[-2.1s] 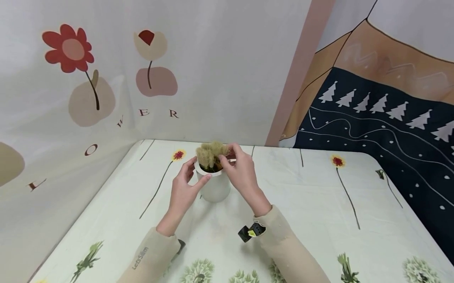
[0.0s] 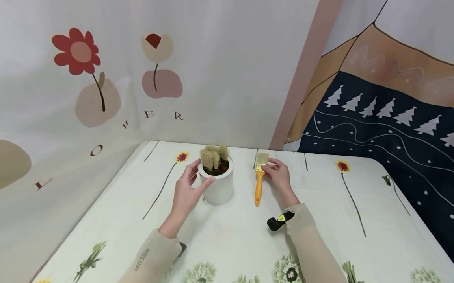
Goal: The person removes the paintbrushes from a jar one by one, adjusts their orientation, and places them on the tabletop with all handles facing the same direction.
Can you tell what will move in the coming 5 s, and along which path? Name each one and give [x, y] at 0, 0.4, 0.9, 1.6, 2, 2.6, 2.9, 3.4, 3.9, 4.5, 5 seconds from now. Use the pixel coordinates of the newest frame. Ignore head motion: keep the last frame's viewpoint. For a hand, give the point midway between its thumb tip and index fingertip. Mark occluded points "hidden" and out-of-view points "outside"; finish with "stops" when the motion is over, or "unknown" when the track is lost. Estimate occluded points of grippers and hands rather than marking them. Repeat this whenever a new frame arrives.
right hand: [259, 163] [256, 167] [255, 168] [256, 169] [258, 167] [242, 156] [233, 154] [218, 156] [207, 162] [201, 165] [205, 158]

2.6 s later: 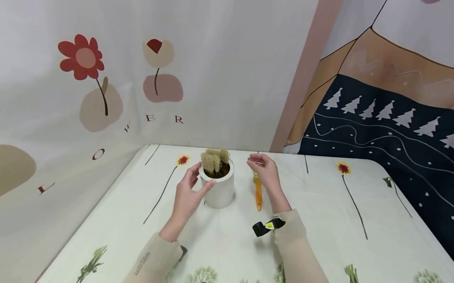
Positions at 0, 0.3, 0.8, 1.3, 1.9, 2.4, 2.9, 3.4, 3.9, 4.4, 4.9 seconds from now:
orange-handled paintbrush: hidden hidden hidden hidden [208, 164] [210, 165] [218, 162] [235, 149] [250, 148] [260, 148] [267, 153]
right hand: [243, 159] [234, 157] [219, 159] [208, 164] [202, 168] [206, 161] [218, 149] [240, 137] [259, 132] [268, 133] [274, 136]

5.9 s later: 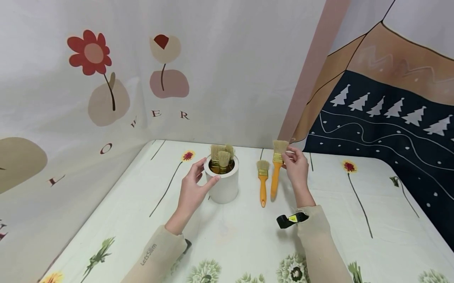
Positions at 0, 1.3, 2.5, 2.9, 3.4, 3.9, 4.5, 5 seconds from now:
orange-handled paintbrush: [277, 167] [278, 178] stops
orange-handled paintbrush: hidden hidden [224, 162] [224, 162] [224, 162] [224, 162] [216, 163] [212, 163]
right hand: [279, 150] [277, 167] [271, 156] [262, 149] [241, 149] [223, 153] [212, 162] [210, 163]

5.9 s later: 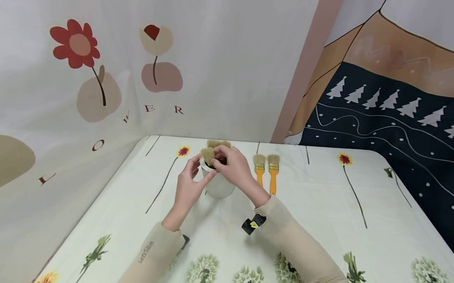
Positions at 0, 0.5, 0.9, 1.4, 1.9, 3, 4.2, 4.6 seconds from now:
orange-handled paintbrush: [209, 158] [222, 156] [233, 146] [250, 135] [267, 132] [283, 137] [289, 153] [289, 157]
right hand: [205, 158] [219, 147] [235, 134] [256, 121] [273, 116] [287, 123] [290, 137] [291, 142]

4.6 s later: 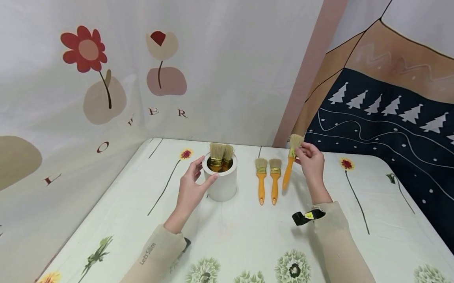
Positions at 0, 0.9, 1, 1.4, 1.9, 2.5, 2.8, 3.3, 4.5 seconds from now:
orange-handled paintbrush: [291, 161] [290, 173] [289, 174] [288, 177] stops
right hand: [292, 146] [288, 160] [287, 162] [285, 167] [287, 170] [286, 169] [286, 170] [287, 170] [279, 158]

